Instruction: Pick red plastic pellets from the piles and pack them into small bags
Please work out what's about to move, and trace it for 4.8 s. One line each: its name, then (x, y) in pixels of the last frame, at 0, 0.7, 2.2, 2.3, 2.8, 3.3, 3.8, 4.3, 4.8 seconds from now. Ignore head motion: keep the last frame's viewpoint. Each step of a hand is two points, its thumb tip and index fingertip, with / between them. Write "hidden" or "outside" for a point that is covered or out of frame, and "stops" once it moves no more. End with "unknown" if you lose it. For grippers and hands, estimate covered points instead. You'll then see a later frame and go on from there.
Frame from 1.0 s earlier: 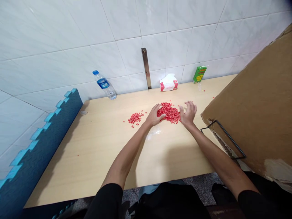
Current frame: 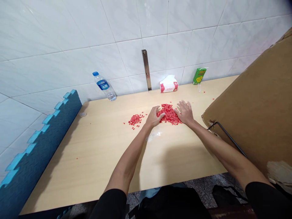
large pile of red pellets: (170, 114) (169, 114) (167, 117) (167, 117) stops
left hand: (165, 113)/(161, 106) (164, 112)/(161, 107) (154, 116)/(153, 112) (153, 119)/(152, 114) (146, 131)/(146, 128) (148, 132)/(149, 129) (155, 139)/(154, 133) (151, 134)/(152, 135) (160, 140)/(153, 124)
right hand: (175, 110)/(176, 104) (178, 108)/(178, 106) (169, 121)/(169, 117) (167, 120)/(168, 116) (173, 117)/(173, 115) (167, 119)/(168, 119) (168, 117)/(168, 118) (159, 126)/(159, 127) (161, 125)/(160, 125)

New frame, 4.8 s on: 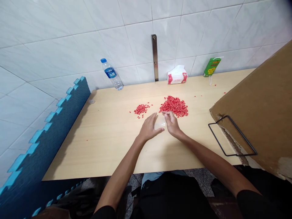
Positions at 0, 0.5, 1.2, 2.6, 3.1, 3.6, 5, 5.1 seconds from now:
left hand: (164, 130)/(158, 114) (157, 117)/(151, 110) (160, 125)/(159, 120) (160, 121)/(159, 124) (158, 120)/(155, 123) (157, 119)/(155, 123) (156, 120)/(158, 121) (156, 120)/(158, 122)
right hand: (167, 115)/(165, 115) (160, 116)/(158, 117) (172, 112)/(171, 114) (164, 115)/(164, 118) (161, 119)/(163, 119) (160, 121)/(158, 121) (161, 119)/(162, 121) (161, 119)/(163, 122)

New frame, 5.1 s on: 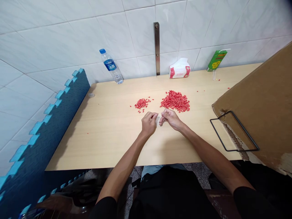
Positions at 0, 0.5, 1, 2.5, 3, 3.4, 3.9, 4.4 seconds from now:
left hand: (157, 115)/(159, 116) (159, 115)/(161, 117) (160, 116)/(162, 117) (161, 117)/(163, 117) (162, 117)/(163, 116) (150, 108)/(151, 107) (152, 110)/(153, 111) (162, 121)/(161, 122)

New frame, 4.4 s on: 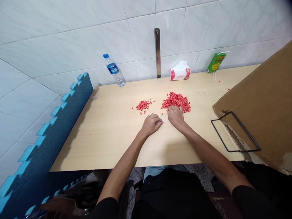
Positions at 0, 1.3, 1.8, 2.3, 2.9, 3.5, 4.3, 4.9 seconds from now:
left hand: (163, 123)/(162, 123) (159, 117)/(159, 118) (156, 116)/(158, 115) (155, 113)/(157, 114) (156, 114)/(157, 114) (157, 115)/(158, 116) (159, 117)/(160, 117) (160, 117)/(160, 117)
right hand: (168, 110)/(169, 111) (164, 112)/(163, 114) (164, 113)/(163, 114) (163, 115)/(161, 114) (160, 120)/(156, 117) (160, 118)/(160, 117) stops

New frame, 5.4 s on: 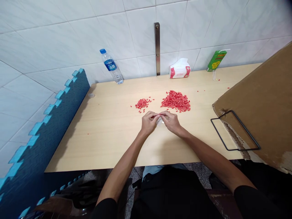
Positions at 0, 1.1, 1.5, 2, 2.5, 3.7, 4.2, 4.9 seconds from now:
left hand: (160, 116)/(160, 116) (159, 116)/(159, 116) (159, 115)/(159, 116) (157, 114)/(158, 116) (158, 115)/(158, 115) (153, 113)/(154, 112) (149, 108)/(150, 108) (159, 119)/(159, 120)
right hand: (161, 116)/(158, 115) (161, 116)/(158, 116) (161, 116)/(157, 116) (159, 115)/(156, 116) (159, 115)/(157, 116) (159, 116)/(158, 115) (167, 111)/(167, 110) (169, 108)/(167, 110)

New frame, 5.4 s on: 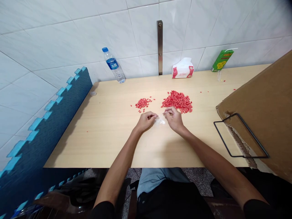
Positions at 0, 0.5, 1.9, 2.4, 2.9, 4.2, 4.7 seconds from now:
right hand: (166, 112)/(165, 111) (164, 112)/(163, 112) (164, 112)/(162, 114) stops

